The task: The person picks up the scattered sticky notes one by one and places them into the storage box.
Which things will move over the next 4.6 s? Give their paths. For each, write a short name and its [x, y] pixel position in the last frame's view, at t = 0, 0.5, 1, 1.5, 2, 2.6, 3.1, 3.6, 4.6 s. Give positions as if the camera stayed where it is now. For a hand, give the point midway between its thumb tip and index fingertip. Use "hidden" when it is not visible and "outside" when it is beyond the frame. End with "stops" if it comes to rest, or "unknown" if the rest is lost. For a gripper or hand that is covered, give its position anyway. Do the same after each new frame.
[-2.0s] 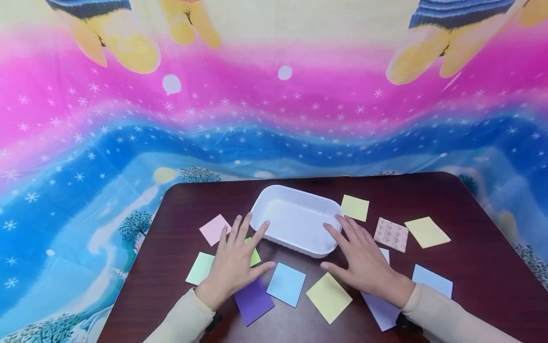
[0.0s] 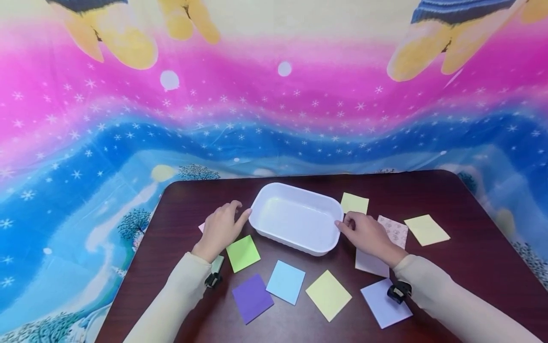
left hand: [248, 210] [252, 212] [251, 216] [251, 224] [252, 230] [253, 231] [254, 230] [255, 225] [268, 236]
right hand: [344, 227] [345, 227] [345, 225] [345, 219] [345, 212] [343, 211] [344, 209] [347, 205] [350, 231]

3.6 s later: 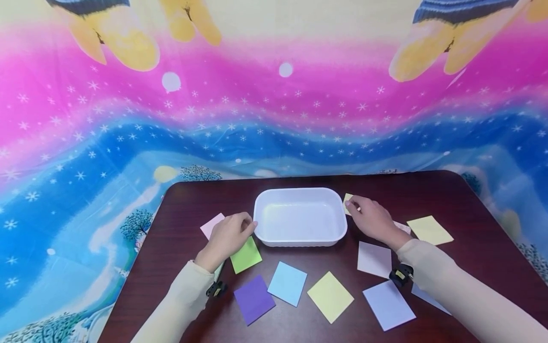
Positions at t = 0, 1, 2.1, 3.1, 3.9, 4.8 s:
left hand: [257, 226] [269, 237] [288, 256] [304, 268] [315, 275] [318, 280]
right hand: [349, 206] [352, 232] [362, 243] [398, 231] [426, 226] [437, 235]

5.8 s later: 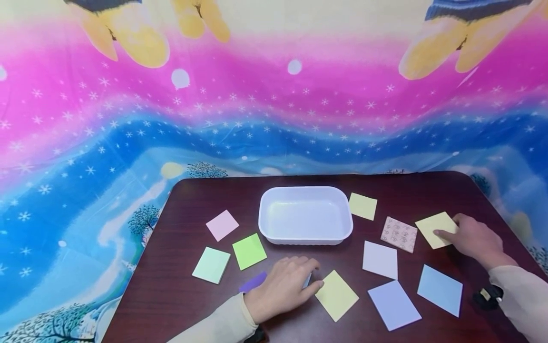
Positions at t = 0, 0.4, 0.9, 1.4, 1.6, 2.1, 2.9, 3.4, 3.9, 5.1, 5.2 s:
pale yellow sticky note pad: [438, 231] [444, 228] [441, 223] [425, 221] [422, 220] [409, 220] [388, 218] [369, 212] [351, 207] [315, 219] [315, 219]
left hand: [323, 277] [323, 276] [324, 276] [322, 271] [320, 269] [314, 265] [302, 260] [297, 259] [292, 254] stops
right hand: [450, 229] [455, 222] [450, 218] [437, 216] [433, 216] [420, 216] [396, 215] [376, 209] [356, 203] [321, 215] [320, 216]

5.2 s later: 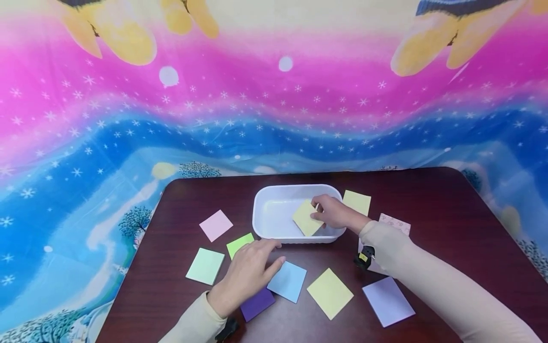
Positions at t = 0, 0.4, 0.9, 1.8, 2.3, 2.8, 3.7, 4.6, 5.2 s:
left hand: [285, 253] [285, 254] [286, 253] [287, 254] [287, 253] [284, 250] [262, 243] [235, 233] [223, 230]
right hand: [314, 214] [313, 211] [311, 214] [309, 213] [309, 223] [310, 231] [299, 241] [290, 243] [281, 252]

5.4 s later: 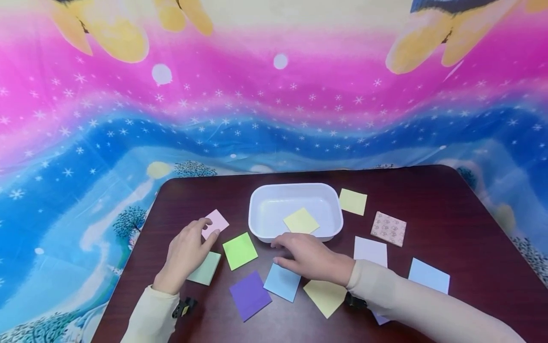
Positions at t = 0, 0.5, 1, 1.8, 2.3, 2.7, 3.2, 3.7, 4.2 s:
plain pink sticky note pad: [213, 224] [213, 224] [213, 224] [214, 223] [215, 226] [214, 224] [210, 221] [215, 216] [224, 215]
left hand: [217, 229] [213, 227] [215, 227] [215, 228] [215, 228] [213, 225] [210, 223] [214, 218] [222, 218]
right hand: [274, 255] [269, 261] [269, 263] [264, 264] [264, 261] [264, 259] [262, 252] [262, 247] [264, 244]

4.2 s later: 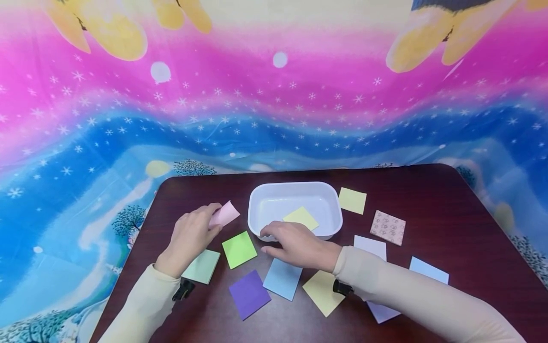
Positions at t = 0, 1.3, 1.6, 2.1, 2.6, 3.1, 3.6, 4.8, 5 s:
plain pink sticky note pad: [223, 215] [248, 214] [251, 211] [256, 211] [263, 209] [271, 209] [277, 215] [278, 220] [277, 220]
left hand: [222, 217] [249, 215] [252, 214] [256, 213] [262, 210] [270, 208] [275, 215] [279, 216] [280, 215]
right hand: [264, 243] [281, 236] [283, 234] [287, 232] [290, 231] [292, 229] stops

